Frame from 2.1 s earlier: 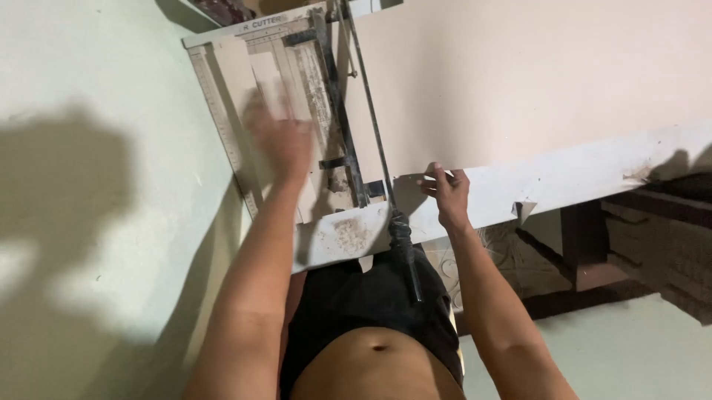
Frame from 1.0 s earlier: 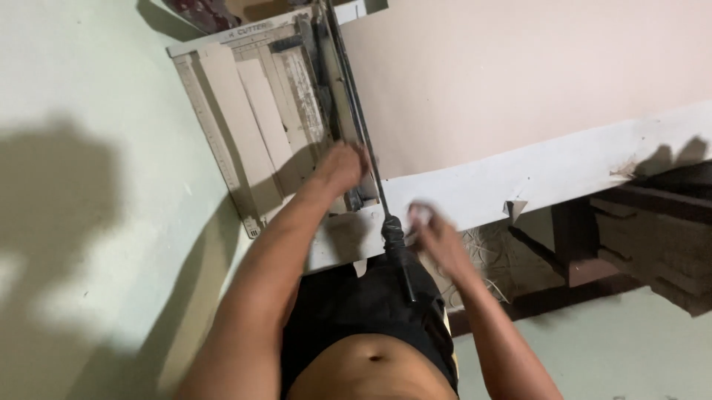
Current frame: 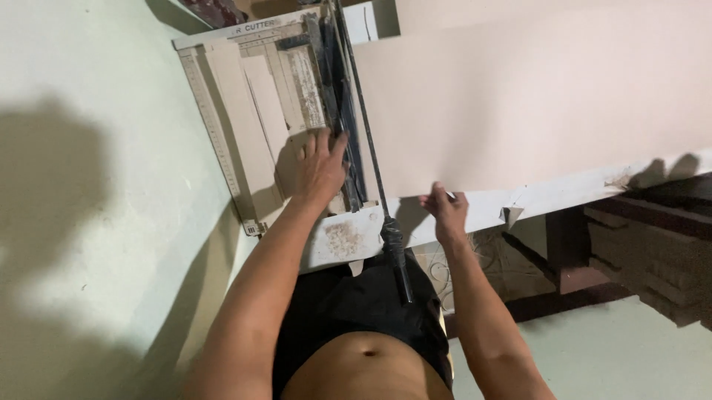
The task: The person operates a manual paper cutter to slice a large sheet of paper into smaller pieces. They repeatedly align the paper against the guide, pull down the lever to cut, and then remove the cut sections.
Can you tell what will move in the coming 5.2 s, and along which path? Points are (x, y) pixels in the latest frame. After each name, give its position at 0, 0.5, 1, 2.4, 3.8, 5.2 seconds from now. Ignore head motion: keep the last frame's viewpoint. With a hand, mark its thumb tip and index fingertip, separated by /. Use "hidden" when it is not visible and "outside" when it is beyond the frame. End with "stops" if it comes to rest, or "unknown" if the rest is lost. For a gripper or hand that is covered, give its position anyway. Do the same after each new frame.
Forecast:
large beige paper sheet: (528, 106) (505, 91) (540, 93) stops
stack of beige paper strips: (251, 122) (251, 122) (251, 122) (251, 122) (251, 122) (247, 138)
left hand: (347, 163)/(345, 134) (353, 164)/(341, 110) (354, 165)/(344, 108) (360, 169)/(349, 113) (363, 168)/(349, 116) (266, 152)/(203, 138)
right hand: (437, 183)/(438, 188) (414, 180)/(411, 192) (378, 241)/(388, 209) (379, 261)/(398, 216) (418, 183)/(419, 197) (436, 201)/(443, 193)

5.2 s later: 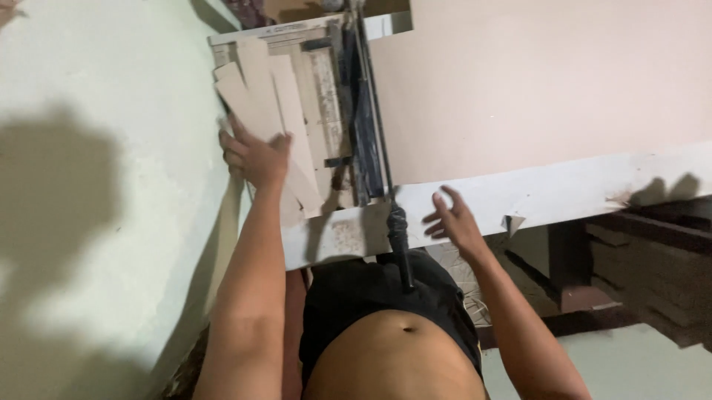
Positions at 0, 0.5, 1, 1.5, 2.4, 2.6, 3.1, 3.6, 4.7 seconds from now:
large beige paper sheet: (545, 94) (539, 120) (531, 107) (531, 105) (531, 105) (531, 105) (518, 108) (522, 103) (537, 121)
beige paper strip: hidden hidden hidden (365, 105) (360, 122) (295, 127) (293, 113) (293, 113) hidden
beige paper strip: hidden hidden hidden hidden hidden hidden hidden (366, 103) (283, 123)
left hand: (283, 138)/(229, 119) (285, 129)/(244, 94) (377, 158)/(365, 105) (368, 155)/(363, 105) (383, 171)/(371, 178) (312, 185)/(308, 190) (377, 165)/(365, 119) (367, 165)/(364, 113) (310, 176)/(320, 174)
right hand: (436, 192)/(444, 188) (478, 184)/(482, 191) (456, 170)/(456, 171) (385, 233)/(399, 202) (418, 211)/(424, 198) (462, 167)/(455, 173) (431, 173)/(428, 175) (386, 226)/(399, 202) (460, 182)/(461, 189)

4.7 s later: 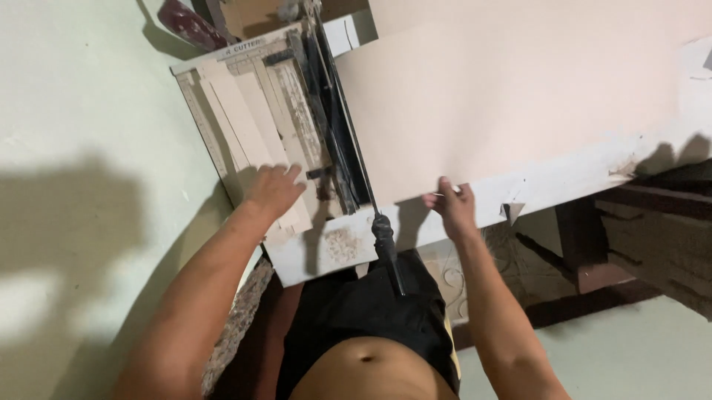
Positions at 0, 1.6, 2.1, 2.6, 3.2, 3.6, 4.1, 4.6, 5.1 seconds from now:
large beige paper sheet: (512, 106) (487, 89) (487, 89) (466, 100) (482, 89) (482, 89) (462, 92) (452, 83) (452, 83)
beige paper strip: hidden (326, 127) (240, 146) (236, 143) hidden hidden hidden hidden hidden
beige paper strip: hidden hidden hidden hidden (334, 114) (338, 136) hidden hidden hidden
left hand: (287, 194)/(298, 190) (355, 173)/(357, 168) (268, 197)/(273, 194) (344, 171)/(330, 126) (343, 175)/(330, 124) (349, 182)/(345, 178) (306, 172)/(317, 160) (342, 169)/(328, 117) (347, 172)/(341, 133)
right hand: (443, 178)/(447, 184) (381, 211)/(373, 202) (415, 175)/(413, 182) (409, 179)/(412, 179) (374, 236)/(379, 208) (417, 190)/(420, 191) (410, 176)/(410, 182) (370, 232)/(389, 197) (370, 244)/(391, 210)

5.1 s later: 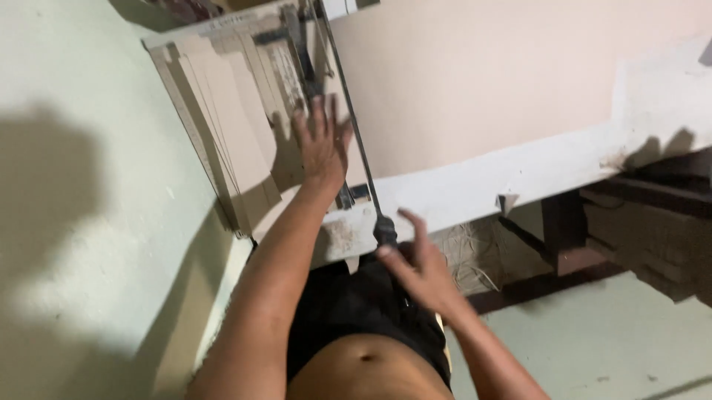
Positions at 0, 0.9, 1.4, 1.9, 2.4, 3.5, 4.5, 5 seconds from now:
large beige paper sheet: (481, 80) (466, 105) (461, 96) (473, 94) (473, 94) (473, 94) (473, 94) (498, 114)
stack of beige paper strips: (231, 122) (237, 138) (236, 129) (236, 129) (236, 129) (236, 129) (236, 129) (248, 135)
beige paper strip: hidden hidden hidden (340, 104) (327, 122) hidden hidden hidden
left hand: (348, 165)/(343, 124) (252, 152)/(206, 122) (354, 163)/(340, 106) (348, 168)/(336, 113) (357, 180)/(350, 183) (350, 168)/(336, 112) (297, 203)/(297, 212) (262, 129)/(188, 106)
right hand: (382, 250)/(401, 212) (424, 182)/(425, 183) (420, 170)/(419, 172) (377, 242)/(388, 209) (400, 208)/(392, 205) (411, 174)/(406, 188) (426, 232)/(432, 211) (563, 171)/(558, 178)

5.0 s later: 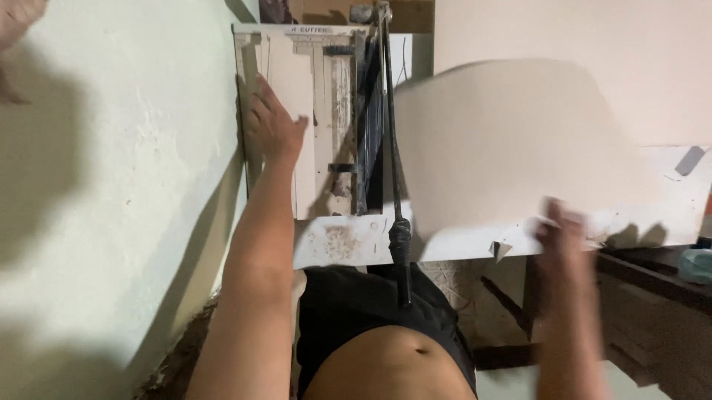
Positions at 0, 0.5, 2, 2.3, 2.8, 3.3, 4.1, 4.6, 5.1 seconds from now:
large beige paper sheet: (512, 144) (559, 191) (470, 137) (478, 126) (478, 126) (473, 136) (471, 122) stops
stack of beige paper strips: (287, 122) (285, 119) (294, 108) stops
beige paper strip: hidden hidden hidden hidden (378, 119) (285, 119) (281, 117) hidden hidden
beige paper strip: hidden hidden hidden hidden hidden hidden hidden (378, 118) (295, 119)
left hand: (307, 115)/(256, 77) (303, 141)/(261, 106) (370, 174)/(371, 122) (366, 173)/(372, 116) (387, 169)/(370, 174) (307, 163)/(313, 163) (370, 168)/(369, 124) (371, 168)/(379, 130) (315, 179)/(316, 181)
right hand: (558, 199)/(551, 209) (699, 123)/(705, 112) (420, 183)/(412, 197) (370, 248)/(406, 211) (407, 228)/(406, 222) (434, 195)/(434, 204) (415, 202)/(418, 201) (382, 249)/(404, 219) (442, 193)/(446, 202)

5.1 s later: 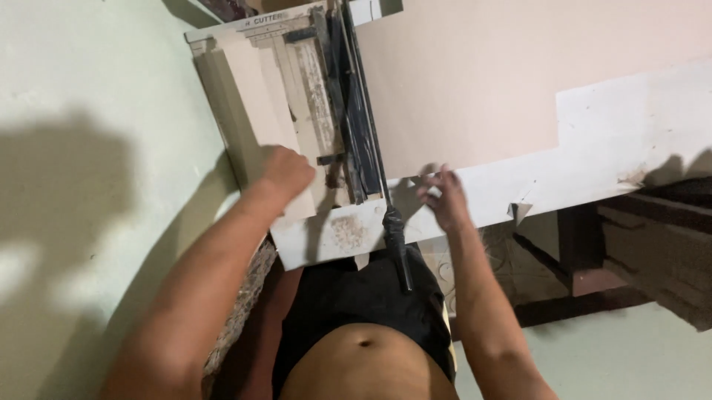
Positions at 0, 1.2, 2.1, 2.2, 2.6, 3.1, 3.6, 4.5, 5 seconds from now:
large beige paper sheet: (462, 89) (462, 89) (438, 102) (437, 91) (432, 89) (432, 89) (440, 100) (431, 97) (431, 97)
beige paper strip: hidden hidden hidden hidden hidden (352, 96) (248, 122) stops
beige paper strip: hidden hidden hidden hidden hidden hidden hidden (357, 105) (330, 119)
left hand: (302, 180)/(303, 181) (357, 161)/(348, 108) (303, 166)/(315, 158) (335, 164)/(345, 136) (358, 157)/(347, 106) (365, 156)/(366, 136) (285, 169)/(293, 162) (359, 162)/(351, 106) (351, 177)/(347, 182)
right hand: (437, 169)/(446, 176) (381, 244)/(396, 204) (426, 174)/(426, 182) (417, 170)/(415, 175) (393, 210)/(405, 186) (390, 248)/(407, 208) (441, 173)/(443, 181) (385, 226)/(398, 199) (438, 168)/(444, 175)

